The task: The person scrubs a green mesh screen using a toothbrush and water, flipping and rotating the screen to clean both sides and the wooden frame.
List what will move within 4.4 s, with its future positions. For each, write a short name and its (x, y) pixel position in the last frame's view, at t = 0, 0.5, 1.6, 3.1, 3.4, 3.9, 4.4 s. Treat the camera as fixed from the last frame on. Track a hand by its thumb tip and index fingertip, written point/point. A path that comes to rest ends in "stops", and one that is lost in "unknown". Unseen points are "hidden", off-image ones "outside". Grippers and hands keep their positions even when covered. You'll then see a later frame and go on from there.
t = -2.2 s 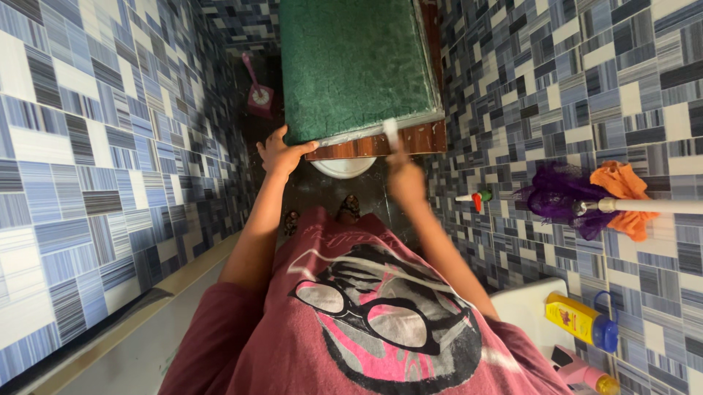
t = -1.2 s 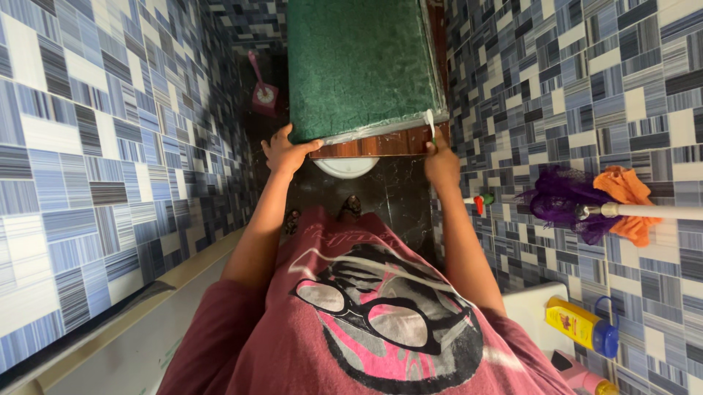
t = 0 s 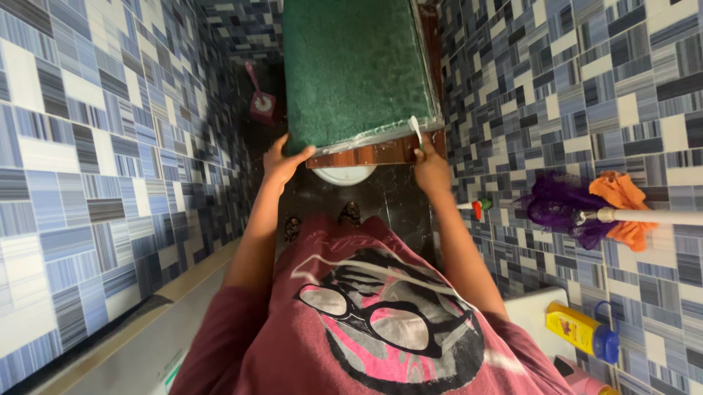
green mesh screen with grey edging: (357, 66) (349, 51) (344, 50) (331, 56) (320, 52) (338, 52) (357, 67)
green and white toothbrush: (418, 135) (465, 98) (444, 63) (436, 43) (437, 41) (467, 64) (498, 61)
left hand: (312, 150)/(286, 138) (274, 125)/(283, 146) (270, 125)/(290, 143) (218, 107)/(215, 105) (193, 76)/(192, 72) (223, 79)/(221, 70) (252, 131)/(248, 122)
right hand: (417, 151)/(422, 136) (450, 112)/(455, 116) (433, 76)/(441, 90) (424, 65)/(435, 78) (423, 66)/(432, 71) (453, 88)/(456, 93) (483, 77)/(494, 85)

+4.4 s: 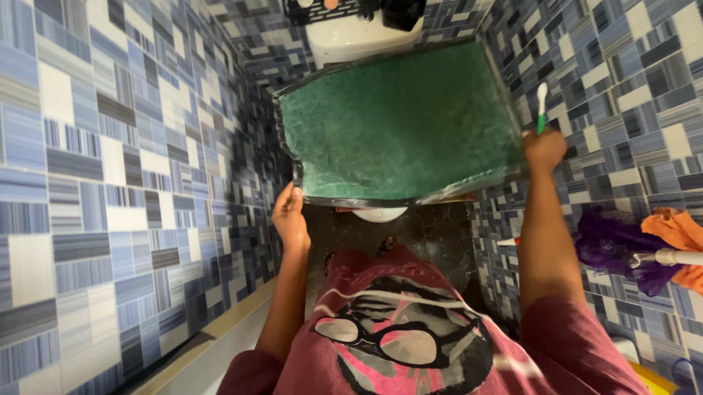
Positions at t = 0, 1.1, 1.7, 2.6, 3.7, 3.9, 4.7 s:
green mesh screen with grey edging: (395, 126) (396, 119) (402, 126) (396, 146) (396, 148) (401, 150) (399, 162)
green and white toothbrush: (542, 109) (482, 192) (392, 214) (449, 210) (447, 209) (433, 217) (363, 239)
left hand: (298, 191)/(295, 182) (318, 191)/(313, 185) (333, 209)/(329, 205) (333, 223)/(330, 222) (327, 225)/(327, 225) (322, 225)/(328, 228) (326, 236)/(327, 237)
right hand: (525, 125)/(538, 132) (467, 202)/(477, 200) (398, 235)/(400, 216) (445, 236)/(445, 218) (449, 234)/(451, 210) (432, 241)/(435, 215) (379, 264)/(377, 240)

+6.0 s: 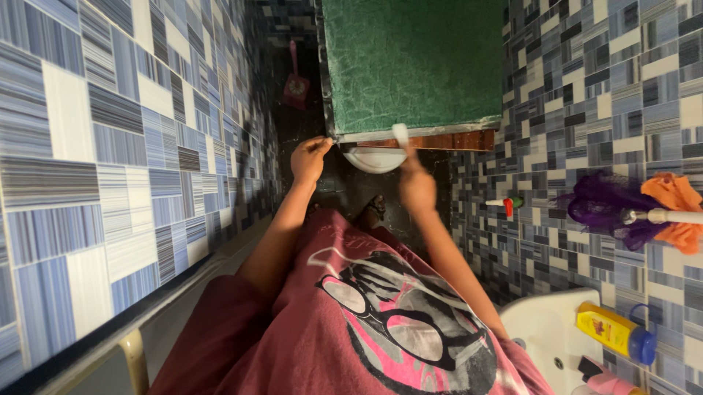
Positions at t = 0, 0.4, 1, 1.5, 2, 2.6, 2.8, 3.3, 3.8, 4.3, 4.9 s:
green mesh screen with grey edging: (412, 61) (415, 59) (419, 43) (410, 41) (416, 44) (418, 39) (413, 34) (415, 39) (428, 36) stops
green and white toothbrush: (404, 142) (408, 143) (436, 140) (439, 134) (422, 133) (434, 142) (500, 135) (517, 124) (465, 109) (392, 119) (376, 82)
left hand: (330, 140)/(326, 140) (331, 140)/(329, 141) (372, 132)/(359, 105) (416, 177)/(417, 131) (409, 165)/(419, 131) (411, 150)/(412, 126) (353, 103)/(348, 87) (332, 118)/(327, 116) (372, 124)/(364, 121) (372, 125)/(349, 123) (372, 128)/(344, 118)
right hand: (408, 165)/(410, 140) (415, 170)/(420, 144) (439, 163)/(444, 141) (445, 158)/(450, 135) (428, 159)/(435, 134) (433, 156)/(443, 138) (479, 142)/(486, 141) (515, 120)/(501, 126) (459, 125)/(458, 123) (410, 131)/(406, 119) (394, 93)/(389, 84)

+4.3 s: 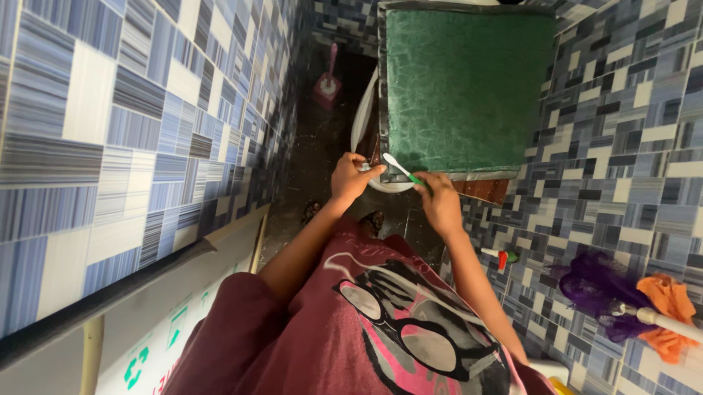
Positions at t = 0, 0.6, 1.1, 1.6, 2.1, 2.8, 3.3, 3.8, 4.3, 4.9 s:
green mesh screen with grey edging: (461, 93) (460, 96) (453, 98) (450, 105) (441, 122) (434, 129) (440, 122) (443, 124) (445, 122) (444, 131)
green and white toothbrush: (403, 170) (397, 130) (386, 105) (388, 173) (375, 203) (373, 216) outside outside (437, 282) (380, 227)
left hand: (383, 168)/(362, 160) (382, 171)/(358, 154) (377, 175)/(365, 147) (365, 166)/(361, 155) (373, 167)/(360, 159) (370, 174)/(356, 169) (370, 176)/(346, 150) (372, 170)/(342, 147) (364, 179)/(347, 175) (372, 187)/(364, 198)
right hand: (417, 186)/(417, 174) (412, 146)/(409, 136) (400, 120)/(401, 113) (398, 193)/(399, 181) (380, 224)/(384, 216) (376, 235)/(383, 229) outside outside (434, 306)/(437, 294) (377, 251)/(383, 239)

